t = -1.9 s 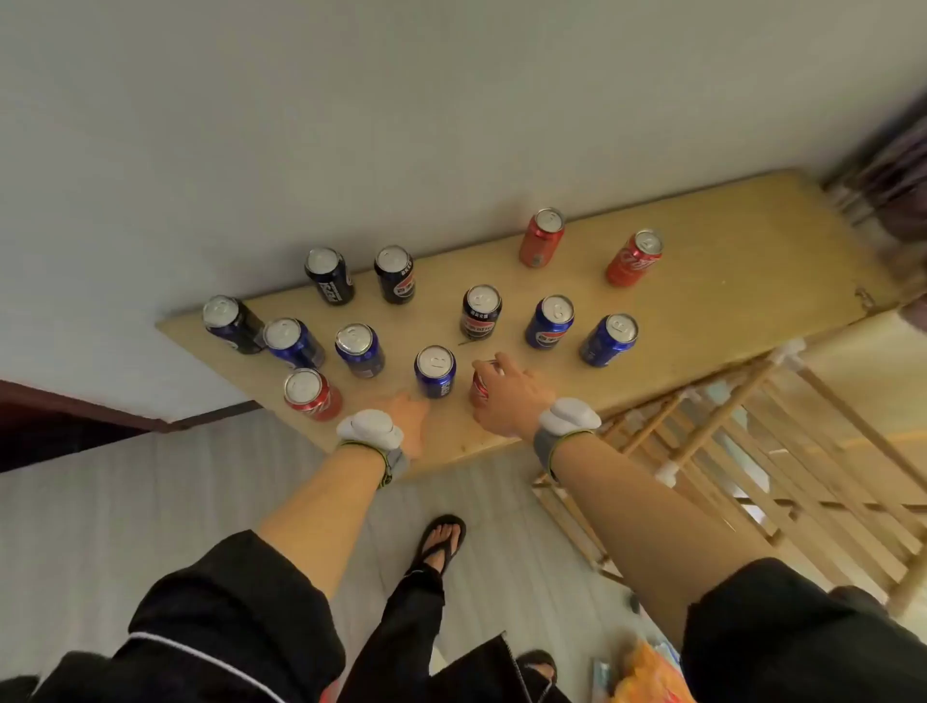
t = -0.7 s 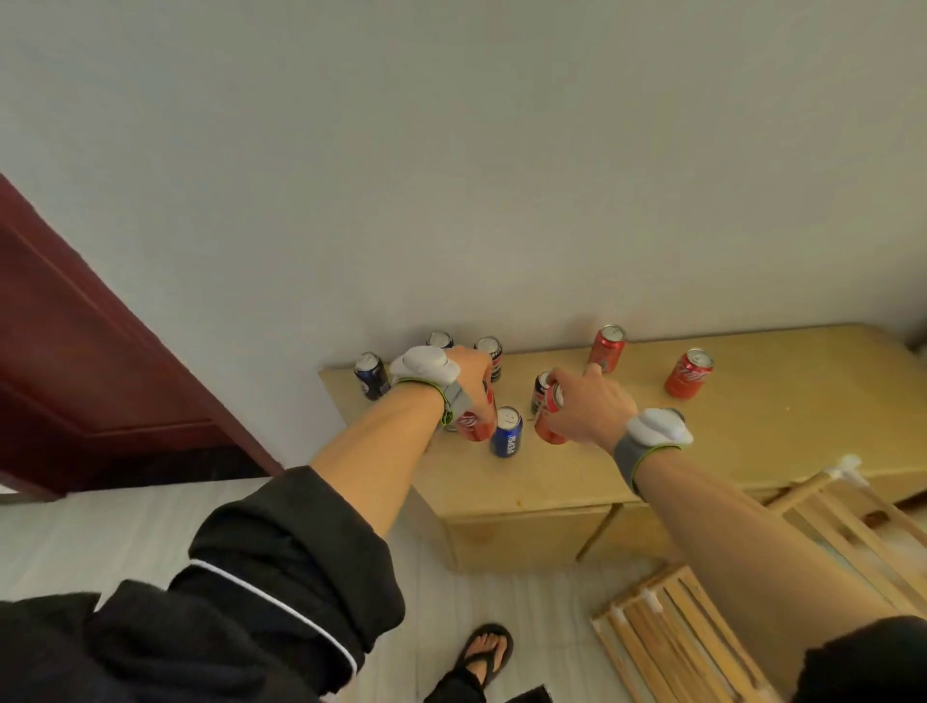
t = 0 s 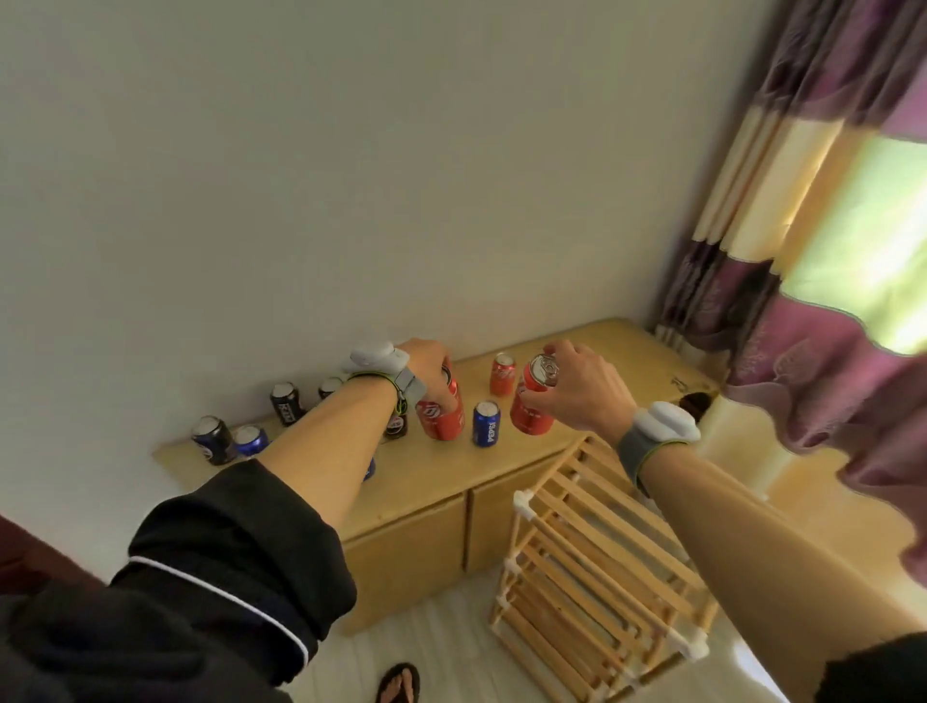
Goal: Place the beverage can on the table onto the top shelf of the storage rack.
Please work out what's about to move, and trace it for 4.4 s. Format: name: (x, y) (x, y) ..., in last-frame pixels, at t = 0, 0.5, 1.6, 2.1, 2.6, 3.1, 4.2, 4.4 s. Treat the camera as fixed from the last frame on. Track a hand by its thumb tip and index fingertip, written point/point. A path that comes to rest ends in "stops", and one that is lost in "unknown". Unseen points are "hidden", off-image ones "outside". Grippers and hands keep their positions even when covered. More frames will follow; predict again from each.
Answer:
red Coca-Cola can: (440, 410) (586, 408) (625, 412) stops
red Coca-Cola can: (535, 396) (678, 428) (646, 420) stops
left hand: (453, 404)/(444, 384) (599, 405)/(593, 384) (624, 423)/(631, 399) (615, 429)/(630, 398) (579, 390)/(587, 370) (492, 354)/(490, 338) (441, 366)/(455, 353) (441, 362)/(453, 356)
right hand: (522, 393)/(548, 350) (660, 416)/(699, 394) (627, 420)/(659, 417) (628, 426)/(662, 416) (657, 395)/(666, 380) (556, 350)/(557, 336) (494, 369)/(494, 355) (504, 370)/(496, 358)

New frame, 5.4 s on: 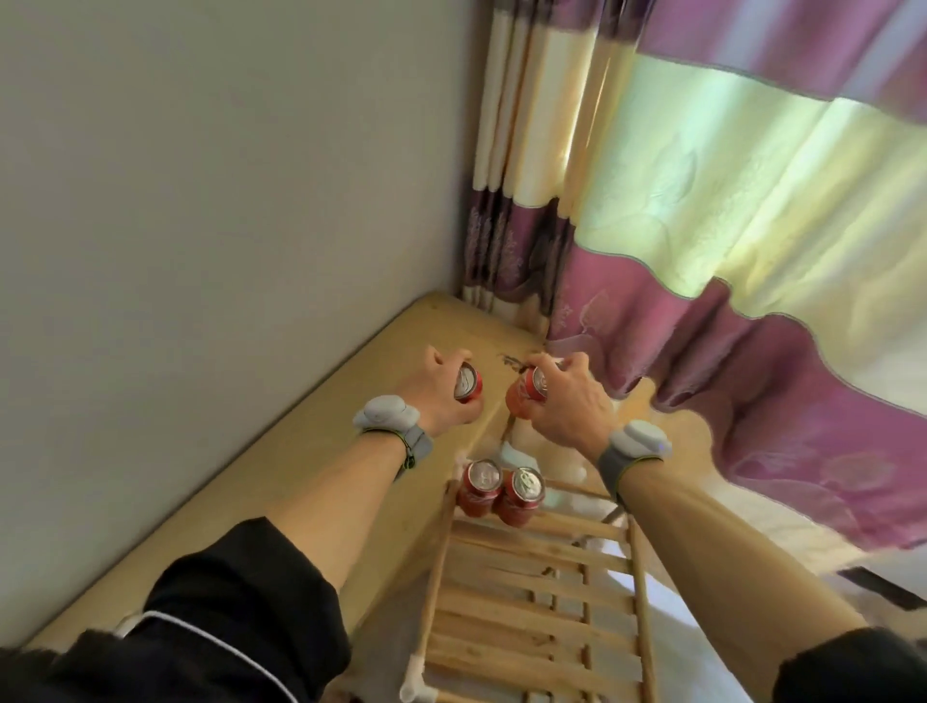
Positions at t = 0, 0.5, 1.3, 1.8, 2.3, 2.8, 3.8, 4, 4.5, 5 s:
red Coca-Cola can: (466, 384) (600, 472) (577, 501) (575, 502) stops
red Coca-Cola can: (527, 390) (629, 485) (594, 508) (592, 509) (598, 514) (602, 515) stops
blue Pepsi can: hidden (247, 585) (247, 585) (247, 585) (247, 585) (247, 585) (247, 585) (247, 585) (250, 583) (285, 569)
blue Pepsi can: hidden (311, 554) (311, 554) (311, 554) (311, 554) (311, 554) (311, 554) (311, 554) (319, 561) (358, 558)
left hand: (486, 405)/(472, 359) (622, 495)/(604, 442) (591, 527)/(574, 479) (590, 526)/(575, 475) (560, 512)/(563, 460) (425, 524)/(422, 467) (117, 667)/(109, 603) (172, 636)/(179, 574) (247, 598)/(230, 561) (295, 586)/(266, 551)
right hand: (522, 403)/(529, 360) (633, 502)/(653, 471) (602, 524)/(619, 492) (600, 524)/(618, 492) (631, 524)/(624, 473) (479, 481)/(471, 445) (246, 594)/(244, 548) (277, 581)/(282, 539) (309, 577)/(299, 539) (333, 584)/(362, 526)

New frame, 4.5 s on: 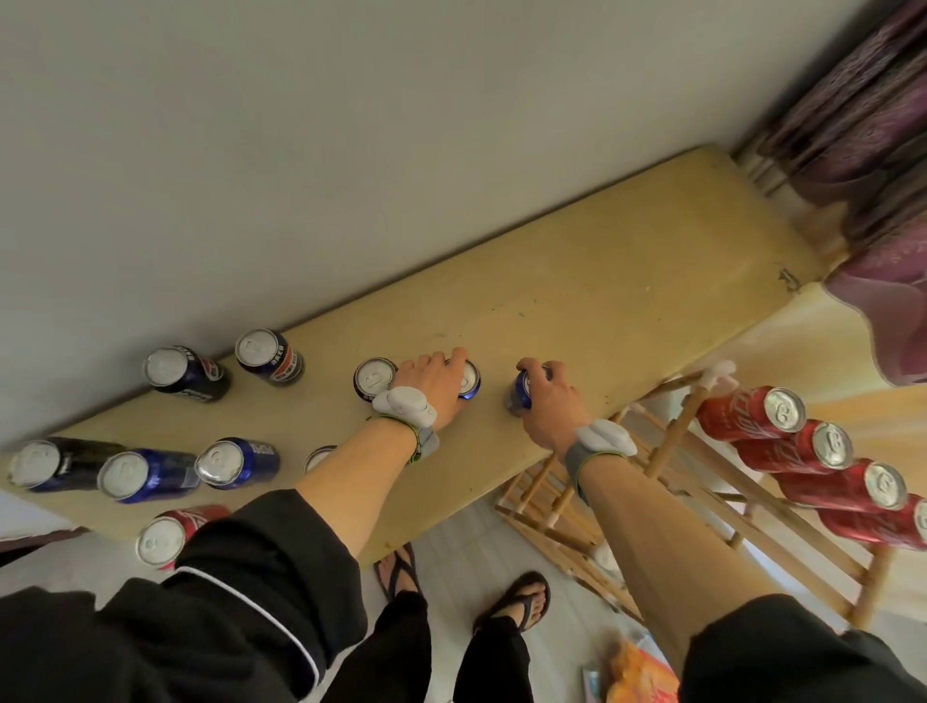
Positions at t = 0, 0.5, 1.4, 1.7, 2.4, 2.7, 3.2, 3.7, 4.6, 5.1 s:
blue Pepsi can: (465, 381) (521, 391) (739, 446) (742, 455) (731, 457) (735, 458) (732, 452) stops
blue Pepsi can: (523, 391) (598, 417) (764, 489) (760, 480) (748, 477) (746, 476) (745, 474) (759, 483) stops
left hand: (467, 395)/(458, 354) (540, 416)/(515, 367) (772, 479)/(767, 411) (770, 484)/(765, 428) (761, 492)/(749, 436) (764, 492)/(751, 439) (764, 488)/(751, 431) (754, 484)/(756, 417) (380, 527)/(368, 494) (239, 495)/(234, 451)
right hand: (524, 405)/(522, 365) (595, 439)/(633, 394) (776, 509)/(824, 492) (772, 497)/(817, 482) (765, 509)/(815, 482) (767, 510)/(818, 479) (767, 512)/(814, 482) (834, 539)/(851, 494) (489, 521)/(477, 479) (340, 517)/(340, 475)

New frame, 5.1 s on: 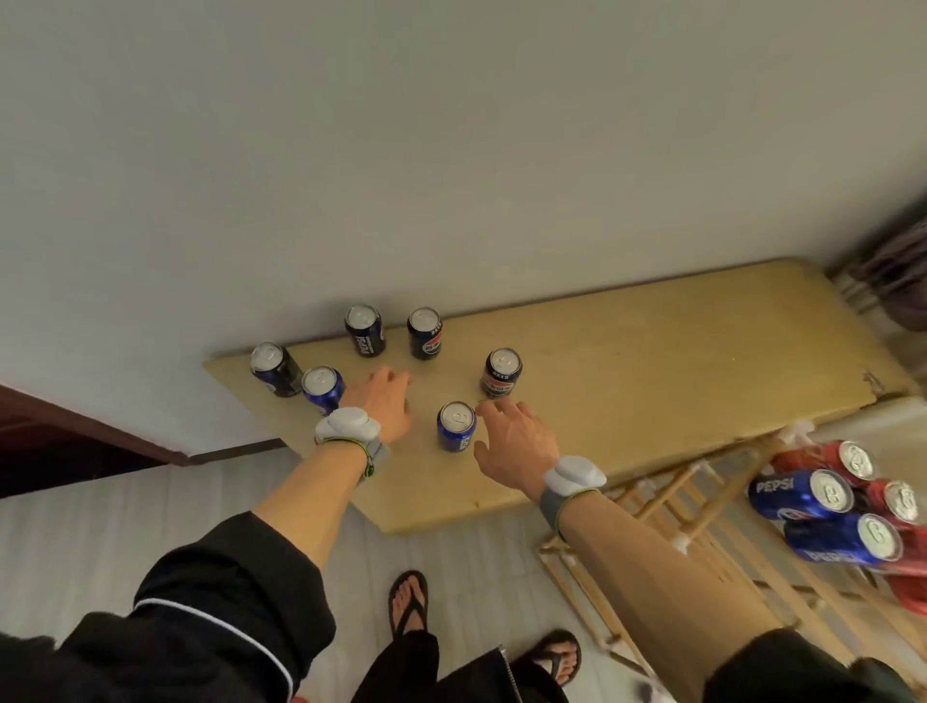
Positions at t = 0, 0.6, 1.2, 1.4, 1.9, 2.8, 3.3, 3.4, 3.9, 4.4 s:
blue Pepsi can: (410, 408) (402, 399) (609, 452) (743, 514) outside outside outside outside outside (903, 584)
blue Pepsi can: (456, 426) (453, 422) (645, 482) (771, 560) outside outside outside outside outside outside
left hand: (409, 406)/(408, 377) (397, 414)/(410, 386) (610, 481)/(617, 429) (736, 550)/(742, 489) outside outside outside outside outside (874, 537)/(881, 497)
right hand: (480, 438)/(482, 411) (453, 437)/(458, 400) (625, 493)/(663, 457) (757, 570)/(791, 530) outside outside outside outside outside outside

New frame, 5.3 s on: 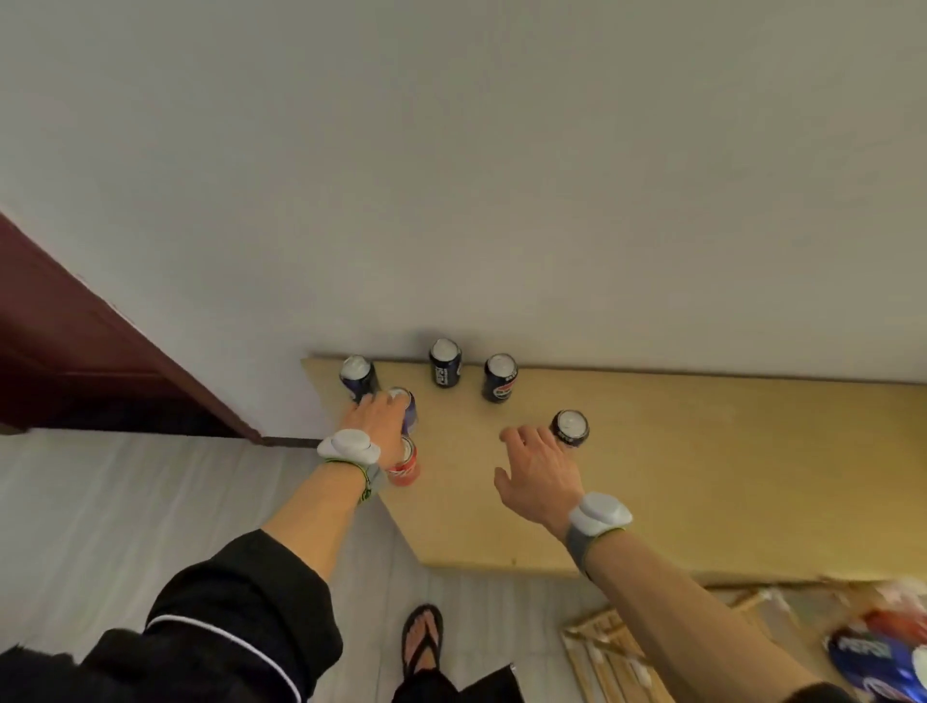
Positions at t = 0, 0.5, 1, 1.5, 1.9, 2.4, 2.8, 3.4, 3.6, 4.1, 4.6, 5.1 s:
blue Pepsi can: (403, 407) (403, 407) (402, 431) (561, 511) (781, 620) (867, 695) (878, 697) (871, 693) (863, 691) stops
red Coca-Cola can: (403, 462) (403, 462) (436, 467) (626, 576) outside outside outside outside outside stops
left hand: (397, 440)/(401, 403) (375, 403)/(406, 376) (401, 440)/(402, 408) (573, 533)/(557, 485) (805, 655)/(771, 574) outside/(858, 654) outside/(874, 660) outside/(848, 657) (821, 683)/(828, 631) (591, 520)/(589, 481) (459, 398)/(465, 362) (494, 390)/(514, 363)
right hand: (497, 466)/(503, 439) (385, 468)/(397, 425) (438, 481)/(454, 452) (625, 568)/(670, 565) outside outside outside outside outside (699, 574)/(707, 528) (548, 437)/(561, 412) (543, 436)/(556, 408)

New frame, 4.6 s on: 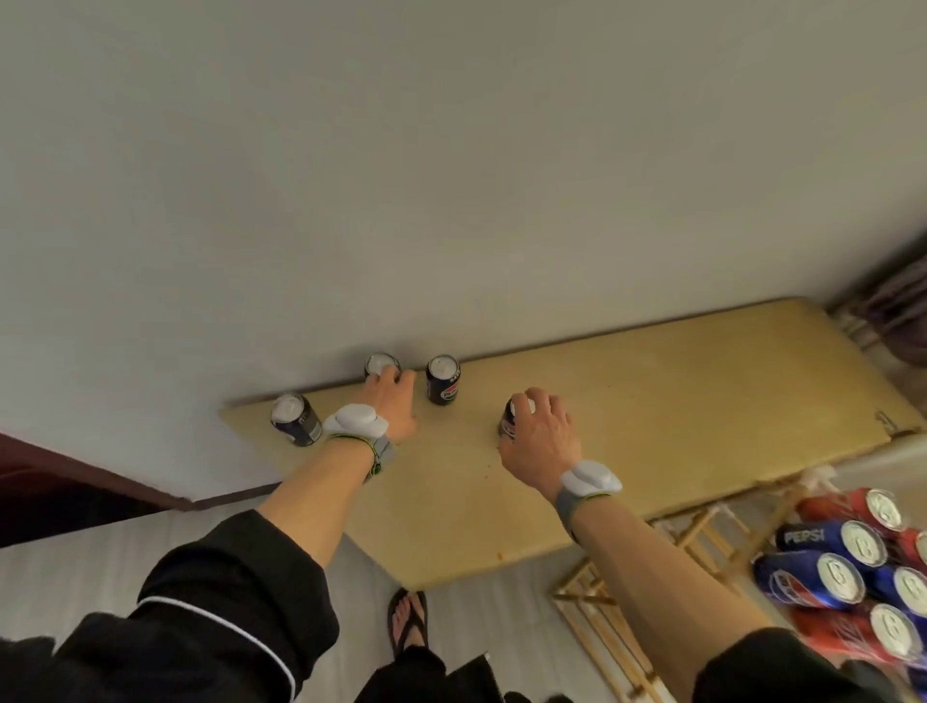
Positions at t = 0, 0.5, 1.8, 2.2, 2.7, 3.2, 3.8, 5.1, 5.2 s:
black Pepsi can: (443, 378) (450, 377) (723, 562) outside outside (922, 683) (922, 686) hidden hidden
black Pepsi can: (513, 417) (511, 419) (775, 622) outside outside outside outside hidden hidden
left hand: (411, 415)/(408, 375) (442, 395)/(455, 362) (770, 599)/(728, 540) outside outside outside outside (423, 412)/(415, 388) (382, 409)/(375, 382)
right hand: (509, 432)/(515, 404) (501, 428)/(507, 397) (790, 637)/(814, 598) outside outside outside outside (508, 439)/(509, 403) (461, 427)/(463, 392)

